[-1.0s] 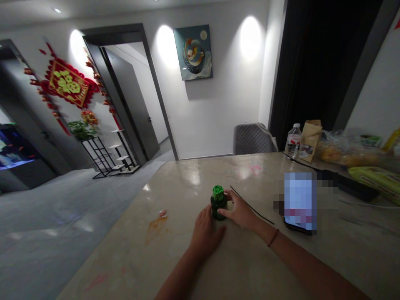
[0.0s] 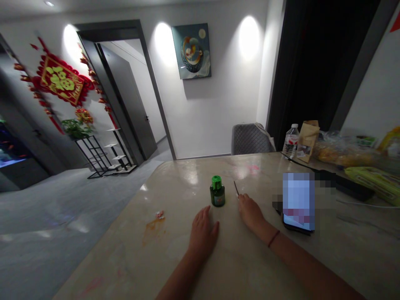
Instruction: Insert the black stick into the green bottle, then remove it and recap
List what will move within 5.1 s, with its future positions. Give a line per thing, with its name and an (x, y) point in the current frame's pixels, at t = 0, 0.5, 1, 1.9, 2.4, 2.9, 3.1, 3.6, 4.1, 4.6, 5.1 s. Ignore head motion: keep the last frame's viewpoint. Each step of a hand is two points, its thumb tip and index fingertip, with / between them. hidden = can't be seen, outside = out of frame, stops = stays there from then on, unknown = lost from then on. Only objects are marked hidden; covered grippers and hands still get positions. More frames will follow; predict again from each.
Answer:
dark green glass bottle: (217, 197) (217, 197) (217, 197) (217, 197) (218, 198) (219, 198) (216, 199) (204, 206) (210, 211) (215, 212) (214, 213)
shiny green bottle cap: (216, 182) (216, 182) (216, 182) (216, 182) (217, 182) (220, 181) (215, 178) (210, 185) (216, 190) (223, 194) (224, 194)
thin black stick: (237, 190) (237, 199) (240, 216) stops
short white stick: (238, 204) (236, 195) (237, 198) stops
left hand: (215, 223)/(211, 208) (213, 220)/(214, 213) (203, 201)/(202, 222) (211, 204)/(209, 217) (218, 214)/(218, 224) (208, 209)/(210, 213) (203, 204)/(212, 208) (198, 197)/(210, 204) (202, 202)/(215, 211) (206, 203)/(218, 213) (206, 204)/(218, 214)
right hand: (242, 203)/(237, 202) (236, 200)/(233, 192) (238, 199)/(250, 205) (235, 179)/(235, 185) (216, 191)/(219, 183) (217, 187)/(221, 181) (211, 186)/(216, 181) (206, 187)/(212, 184) (220, 194)/(211, 185) (218, 193)/(216, 180) (220, 198)/(216, 184)

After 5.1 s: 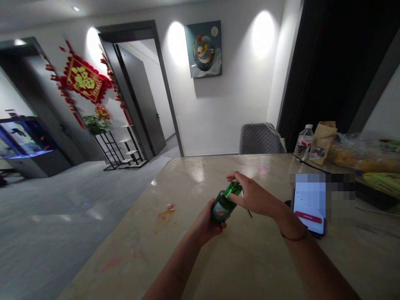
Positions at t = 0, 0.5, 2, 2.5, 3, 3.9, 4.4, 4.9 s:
dark green glass bottle: (223, 208) (224, 209) hidden hidden (220, 208) (230, 204) stops
shiny green bottle cap: (234, 189) (237, 191) (262, 189) (264, 193) (272, 193) stops
right hand: (230, 193)/(226, 179) (232, 194)/(233, 179) (265, 191)/(265, 189) (265, 196)/(270, 189) (232, 203)/(227, 185) (224, 204)/(233, 192) (243, 178)/(241, 183) (245, 199)/(247, 199)

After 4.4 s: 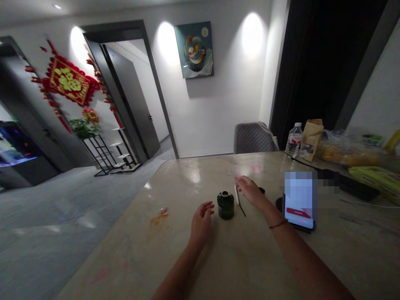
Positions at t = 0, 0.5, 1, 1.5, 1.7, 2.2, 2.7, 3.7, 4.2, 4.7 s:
thin black stick: (239, 200) (239, 200) (239, 200) (239, 200) (239, 200) (239, 200) (235, 190) (240, 177) (238, 168) (234, 179)
short white stick: (236, 194) (235, 193) (236, 187) (226, 185) (224, 188) hidden hidden hidden hidden hidden
left hand: (211, 209)/(212, 203) (220, 216)/(220, 207) (218, 216)/(219, 207) stops
right hand: (236, 179)/(234, 184) (238, 199)/(241, 199) (236, 179)/(238, 181) (226, 179)/(227, 179) (225, 187)/(225, 183) (225, 193)/(225, 192) (240, 196)/(240, 198) (237, 183)/(234, 176) (231, 183)/(231, 175) (229, 183)/(229, 181)

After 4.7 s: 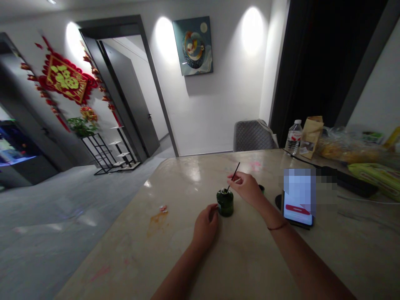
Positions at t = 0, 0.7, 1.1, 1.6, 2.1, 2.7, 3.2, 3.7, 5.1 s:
dark green glass bottle: (225, 203) (226, 203) (223, 195) (221, 185) (222, 186) (222, 187) (221, 188) (222, 188) (224, 186)
thin black stick: (233, 176) (236, 180) (234, 176) (229, 167) (230, 168) (220, 172) (211, 170) (210, 168) (220, 161)
left hand: (216, 213)/(219, 206) (204, 214)/(208, 205) (212, 218)/(218, 214) stops
right hand: (229, 181)/(228, 179) (223, 215)/(220, 198) (219, 207)/(220, 192) (217, 194)/(222, 183) (220, 195)/(223, 184) (220, 198)/(223, 185) (220, 200)/(223, 181) (221, 199)/(226, 179) (223, 196)/(226, 183)

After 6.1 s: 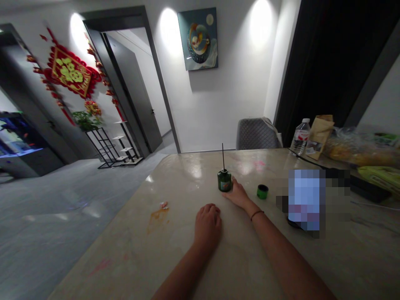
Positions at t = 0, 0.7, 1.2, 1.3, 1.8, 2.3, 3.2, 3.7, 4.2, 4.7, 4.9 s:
shiny green bottle cap: (262, 192) (262, 192) (262, 192) (262, 192) (262, 192) (262, 192) (262, 192) (255, 193) (225, 165) (223, 170) (223, 170)
thin black stick: (223, 157) (223, 157) (223, 157) (223, 157) (214, 161) (214, 159) (250, 214) stops
left hand: (216, 218)/(221, 214) (205, 211)/(212, 192) (206, 207)/(205, 216) stops
right hand: (223, 194)/(230, 176) (255, 208)/(234, 193) (228, 174)/(229, 168) (223, 172)/(225, 167) (222, 166)/(221, 166) (219, 164)/(218, 164) (247, 201)/(243, 193) (257, 192)/(253, 188) (224, 172)/(225, 163) (236, 168)/(235, 166) (241, 168)/(237, 168)

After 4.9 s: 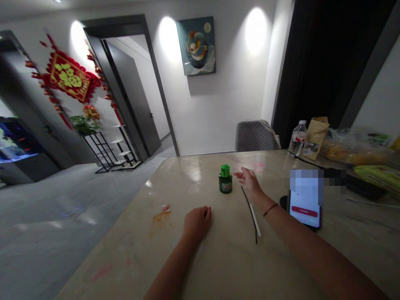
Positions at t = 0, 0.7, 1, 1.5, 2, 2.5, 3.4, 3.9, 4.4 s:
thin black stick: (252, 213) (252, 213) (252, 213) (252, 213) (252, 213) (241, 198) (242, 195) stops
short white stick: (256, 221) (256, 221) (256, 221) (256, 221) (256, 221) (244, 203) (246, 202) (246, 202) hidden
left hand: (210, 209)/(208, 219) (209, 209)/(207, 219) (209, 208)/(207, 219) (209, 209)/(208, 219) (209, 209)/(207, 219) (209, 209)/(208, 219) (213, 189)/(218, 214) (221, 195)/(213, 209) (217, 216)/(210, 230)
right hand: (242, 169)/(238, 168) (239, 171)/(236, 170) (228, 179)/(231, 168) (224, 177)/(227, 171) (246, 205)/(246, 198) (240, 193)/(241, 192) (262, 183)/(267, 209) (237, 184)/(240, 179) (223, 184)/(226, 177)

